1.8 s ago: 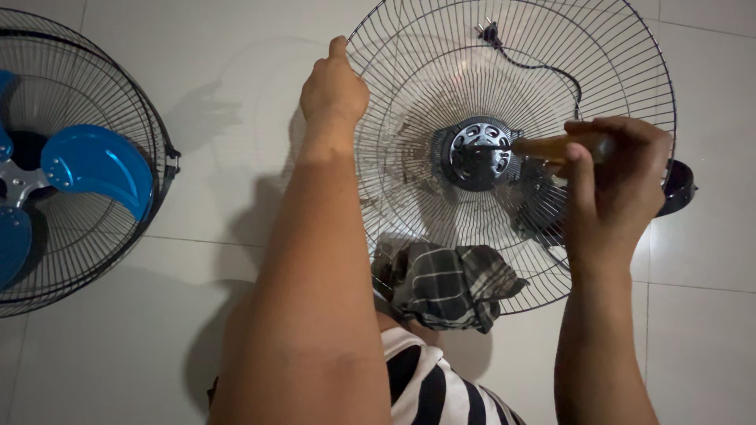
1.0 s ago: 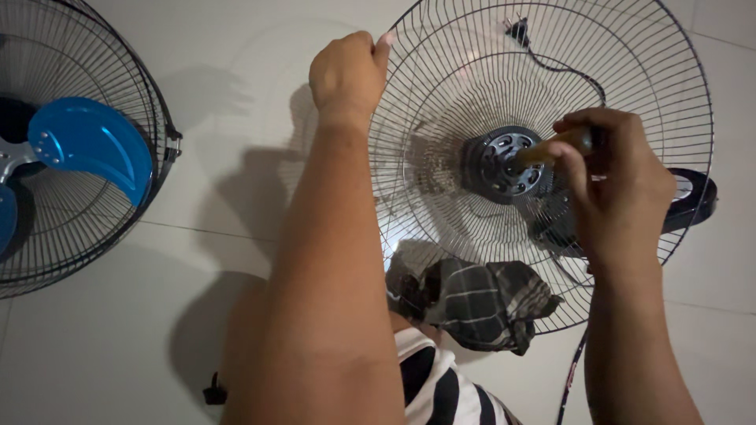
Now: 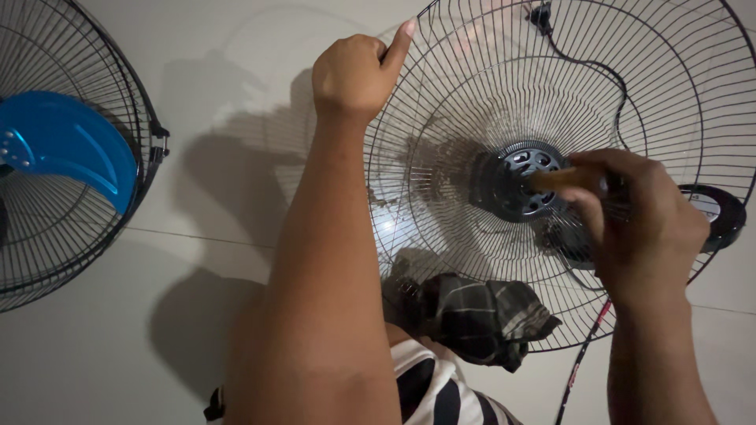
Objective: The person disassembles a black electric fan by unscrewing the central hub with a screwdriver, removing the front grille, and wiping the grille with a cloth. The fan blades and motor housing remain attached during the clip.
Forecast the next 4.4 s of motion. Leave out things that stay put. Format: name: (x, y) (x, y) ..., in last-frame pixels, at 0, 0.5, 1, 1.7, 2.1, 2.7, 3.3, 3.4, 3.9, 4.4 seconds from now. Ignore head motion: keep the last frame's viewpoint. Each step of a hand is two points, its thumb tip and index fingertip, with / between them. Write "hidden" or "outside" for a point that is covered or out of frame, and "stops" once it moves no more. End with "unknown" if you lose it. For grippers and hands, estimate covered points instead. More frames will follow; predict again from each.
screwdriver with amber handle: (558, 181) (562, 167) (592, 214) (605, 236) (590, 183) (550, 174) (557, 182) (558, 182) (562, 185) (557, 191)
left hand: (411, 27)/(371, 85) (410, 27)/(373, 84) (410, 20)/(374, 79) (413, 18)/(371, 79) (410, 19)/(373, 79) (415, 18)/(375, 76) (412, 15)/(377, 71) (413, 16)/(379, 68) (407, 13)/(376, 60) (405, 17)/(374, 62)
right hand: (554, 183)/(601, 154) (566, 170)/(594, 133) (610, 231)/(640, 217) (666, 232)/(678, 227) (607, 182)/(652, 172) (533, 181)/(561, 142) (564, 200)/(581, 152) (571, 200)/(585, 146) (567, 188)/(592, 172) (556, 183)/(596, 182)

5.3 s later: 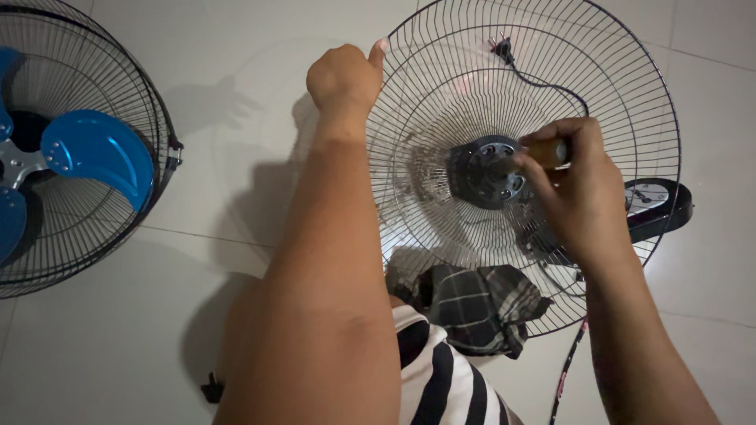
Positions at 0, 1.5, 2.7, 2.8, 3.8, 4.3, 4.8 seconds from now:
screwdriver with amber handle: (532, 157) (536, 157) (517, 154) (518, 149) (517, 150) (511, 153) (504, 151)
right hand: (515, 159)/(544, 138) (528, 155)/(559, 133) (517, 159)/(541, 133) (519, 152)/(540, 124) (530, 150)/(549, 117) (511, 147)/(532, 129) (508, 146)/(532, 130)

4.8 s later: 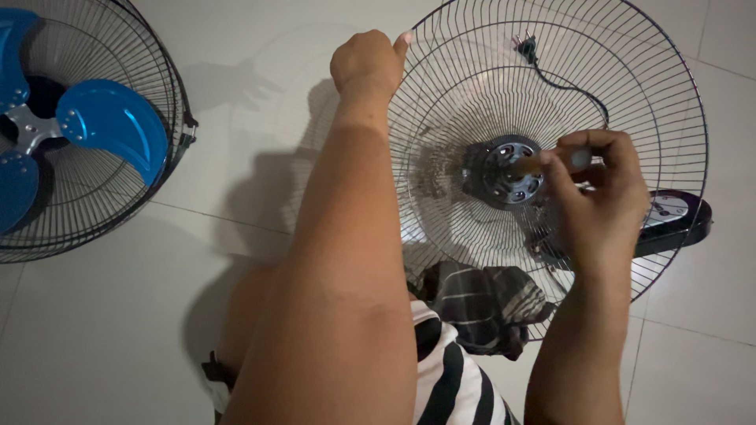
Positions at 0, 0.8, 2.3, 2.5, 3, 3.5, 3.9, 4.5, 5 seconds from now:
screwdriver with amber handle: (542, 163) (561, 158) (562, 162) (556, 163) (566, 163) (573, 168) (563, 162) (572, 166) (564, 167)
right hand: (547, 158)/(575, 144) (570, 154)/(594, 137) (577, 167)/(591, 134) (548, 166)/(574, 147) (578, 158)/(601, 139) (566, 154)/(609, 150) (572, 178)/(600, 140) (571, 165)/(613, 150) (558, 161)/(592, 149)

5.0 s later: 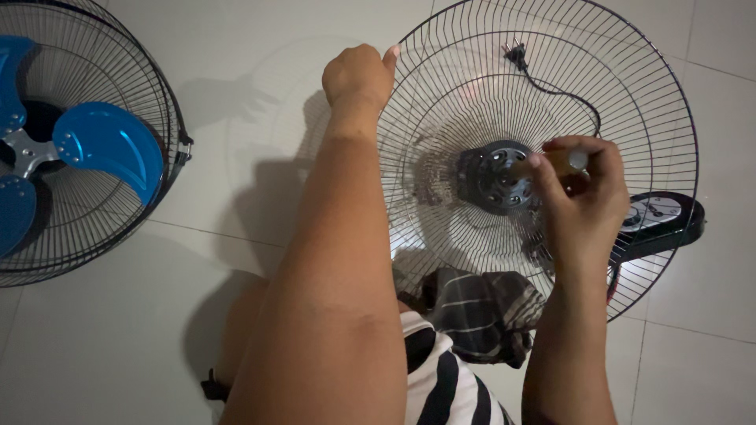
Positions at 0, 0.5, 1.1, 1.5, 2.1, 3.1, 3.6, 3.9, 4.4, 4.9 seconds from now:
screwdriver with amber handle: (542, 165) (544, 160) (555, 166) (558, 162) (552, 162) (551, 161) (547, 165) (543, 162) (557, 166) (557, 162)
right hand: (535, 160)/(567, 147) (547, 163)/(567, 135) (533, 167)/(563, 154) (559, 166)/(582, 144) (538, 157)/(564, 135) (545, 165)/(569, 135) (547, 166)/(573, 145) (540, 160)/(570, 142) (551, 156)/(577, 142) (545, 166)/(578, 141)

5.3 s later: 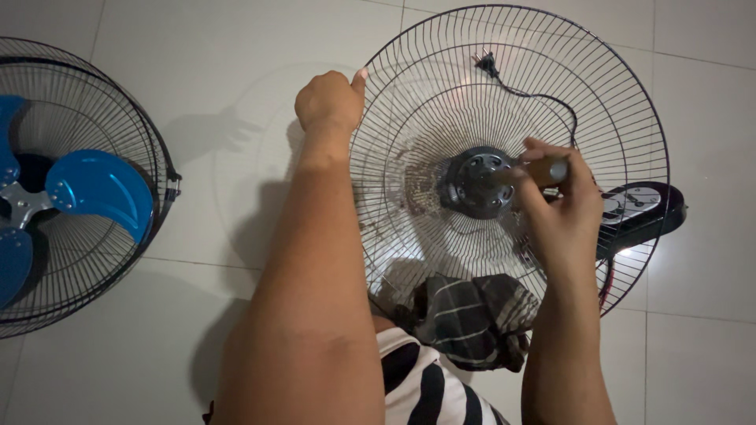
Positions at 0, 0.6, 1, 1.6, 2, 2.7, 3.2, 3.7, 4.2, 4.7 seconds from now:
screwdriver with amber handle: (526, 174) (507, 167) (510, 161) (520, 170) stops
right hand: (519, 173)/(535, 154) (493, 174)/(525, 149) (514, 168)/(536, 137) (517, 165)/(536, 148) (501, 173)/(521, 147) (510, 170)/(541, 146) (499, 162)/(535, 148) (508, 169)/(536, 143) (511, 168)/(537, 151) (505, 167)/(527, 153)

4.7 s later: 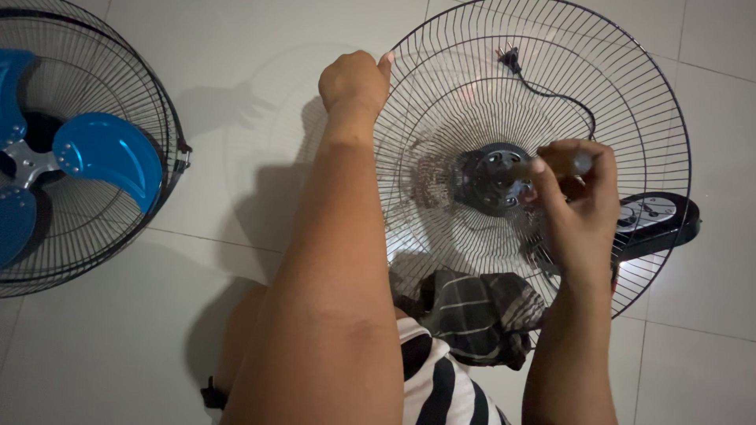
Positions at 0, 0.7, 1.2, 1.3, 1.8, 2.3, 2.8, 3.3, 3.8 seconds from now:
black electric fan with wire grille: (502, 178) (499, 178) (499, 177) (500, 178) (497, 178) (502, 176) (493, 176) (479, 180) (471, 186)
screwdriver with amber handle: (546, 168) (537, 165) (542, 170) (544, 174) (572, 172) (616, 231) (576, 244) (554, 248) (544, 263)
left hand: (389, 54)/(368, 87) (388, 53)/(368, 84) (388, 53)/(368, 86) (388, 52)/(368, 81) (387, 54)/(366, 82) (387, 56)/(363, 85) (388, 48)/(371, 93) (376, 48)/(362, 93) (373, 46)/(360, 87)
right hand: (536, 165)/(559, 152) (541, 173)/(569, 146) (535, 165)/(558, 155) (540, 167)/(562, 156) (584, 162)/(611, 159) (668, 198)/(668, 203) (599, 228)/(609, 233) (563, 239)/(578, 241) (559, 242)/(565, 249)

